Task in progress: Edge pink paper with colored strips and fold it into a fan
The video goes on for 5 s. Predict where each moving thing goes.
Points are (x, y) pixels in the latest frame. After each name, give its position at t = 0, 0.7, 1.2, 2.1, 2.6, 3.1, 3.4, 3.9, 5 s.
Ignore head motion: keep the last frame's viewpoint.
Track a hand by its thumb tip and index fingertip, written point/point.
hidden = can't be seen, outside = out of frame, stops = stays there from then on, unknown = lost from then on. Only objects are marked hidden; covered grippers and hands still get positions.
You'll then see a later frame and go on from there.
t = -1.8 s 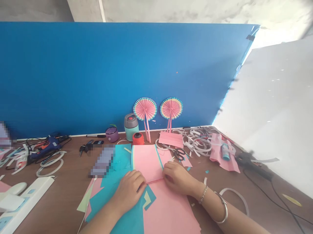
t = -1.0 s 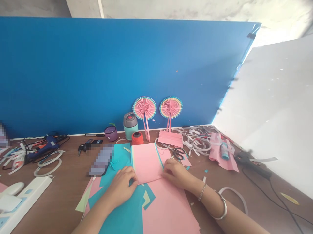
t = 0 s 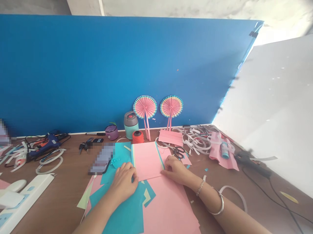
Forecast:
pink paper with teal and yellow edge strips: (147, 161) (147, 160) (147, 161) (128, 160) (149, 161) stops
left hand: (134, 176)/(135, 182) (132, 181)/(147, 181) (126, 181)/(141, 183) (136, 173)/(138, 173) (142, 174)/(149, 168) (142, 176)/(145, 178) (142, 179)/(146, 182) (139, 176)/(140, 181) (136, 176)/(140, 178)
right hand: (163, 171)/(169, 173) (165, 175)/(157, 178) (170, 175)/(163, 178) (162, 178)/(154, 175) (158, 182)/(154, 178) (167, 173)/(160, 175) (168, 176)/(160, 177) (169, 171)/(164, 174) (169, 173)/(165, 174)

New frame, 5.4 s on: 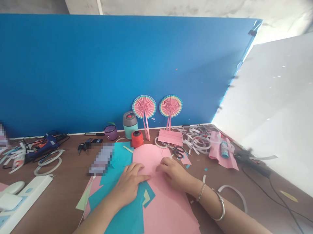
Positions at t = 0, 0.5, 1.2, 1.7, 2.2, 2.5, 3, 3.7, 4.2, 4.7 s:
pink paper with teal and yellow edge strips: (148, 162) (148, 162) (148, 162) (148, 162) (149, 152) (144, 149) (145, 155) (146, 159) stops
left hand: (134, 180)/(152, 177) (132, 179)/(144, 183) (131, 178)/(140, 174) (134, 173)/(140, 160) (144, 169)/(145, 168) (142, 159)/(144, 165) (146, 168)/(153, 165) (136, 174)/(140, 179) (134, 171)/(137, 174) (133, 172)/(137, 175)
right hand: (169, 173)/(157, 172) (169, 174)/(161, 178) (167, 171)/(166, 174) (166, 175)/(166, 175) (163, 164)/(165, 167) (160, 167)/(160, 170) (159, 167)/(157, 168) (162, 169)/(160, 173) (163, 166)/(162, 171) (164, 168)/(162, 171)

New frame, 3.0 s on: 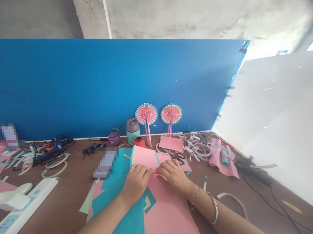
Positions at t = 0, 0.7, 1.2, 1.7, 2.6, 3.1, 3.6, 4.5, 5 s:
pink paper with teal and yellow edge strips: (146, 160) (147, 164) (147, 164) (147, 164) (147, 165) (147, 161) (135, 157) (149, 166) (149, 167)
left hand: (148, 173)/(154, 170) (138, 179)/(141, 184) (136, 176)/(138, 180) (134, 177)/(139, 180) (128, 178)/(141, 183) (126, 170)/(131, 175) (141, 169)/(142, 176) (145, 178)/(147, 183) (141, 179)/(146, 183)
right hand: (160, 172)/(158, 173) (163, 174)/(161, 179) (164, 172)/(162, 177) (165, 174)/(162, 177) (168, 176)/(160, 179) (165, 171)/(161, 171) (160, 180)/(154, 178) (162, 177)/(161, 180) (166, 176)/(161, 179)

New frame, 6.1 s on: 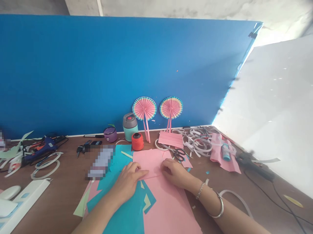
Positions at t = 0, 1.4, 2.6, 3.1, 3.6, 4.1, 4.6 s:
pink paper with teal and yellow edge strips: (148, 164) (142, 158) (148, 164) stops
left hand: (134, 177)/(149, 173) (145, 173)/(146, 176) (139, 177)/(141, 183) (134, 175)/(140, 179) (135, 177)/(138, 179) (133, 177)/(136, 181) (132, 175)/(137, 179)
right hand: (167, 172)/(163, 172) (161, 173)/(156, 172) (169, 180)/(164, 179) (164, 169)/(165, 176) (167, 178)/(165, 178) (170, 177)/(165, 176) (167, 174)/(163, 176)

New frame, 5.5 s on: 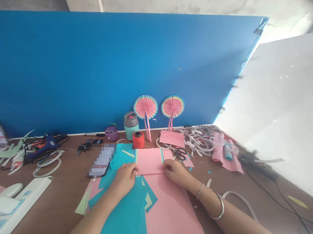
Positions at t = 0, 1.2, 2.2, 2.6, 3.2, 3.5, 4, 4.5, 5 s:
left hand: (133, 171)/(139, 173) (135, 171)/(137, 174) (127, 169)/(139, 169) (134, 171)/(135, 180) (138, 168)/(137, 170) (141, 170)/(145, 173) (143, 172)/(149, 172) (142, 177)/(143, 182) (140, 172)/(142, 177)
right hand: (169, 172)/(164, 172) (169, 173)/(164, 172) (170, 174)/(163, 176) (165, 166)/(160, 168) (165, 180)/(159, 179) (161, 177)/(158, 173) (166, 171)/(163, 176) (169, 175)/(163, 178) (169, 171)/(164, 174)

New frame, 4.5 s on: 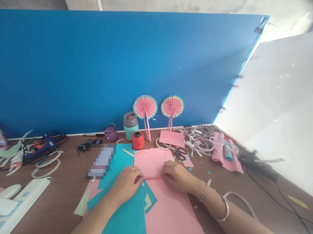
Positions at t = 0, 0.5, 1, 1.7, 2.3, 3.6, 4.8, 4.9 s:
pink paper with teal and yellow edge strips: (149, 164) (149, 164) (149, 164) (150, 163) (150, 160) (133, 148) (139, 160) (141, 158)
left hand: (141, 178)/(143, 182) (139, 173)/(142, 177) (140, 173)/(142, 178) (133, 176)/(145, 180) (125, 167)/(130, 168) (125, 158)/(125, 157) (132, 166)/(136, 161) (134, 166)/(141, 162)
right hand: (169, 175)/(162, 179) (168, 171)/(164, 174) (167, 171)/(163, 174) (168, 176)/(159, 179) (168, 170)/(162, 170) (167, 165)/(163, 152) (159, 175)/(154, 164) (163, 164)/(162, 152)

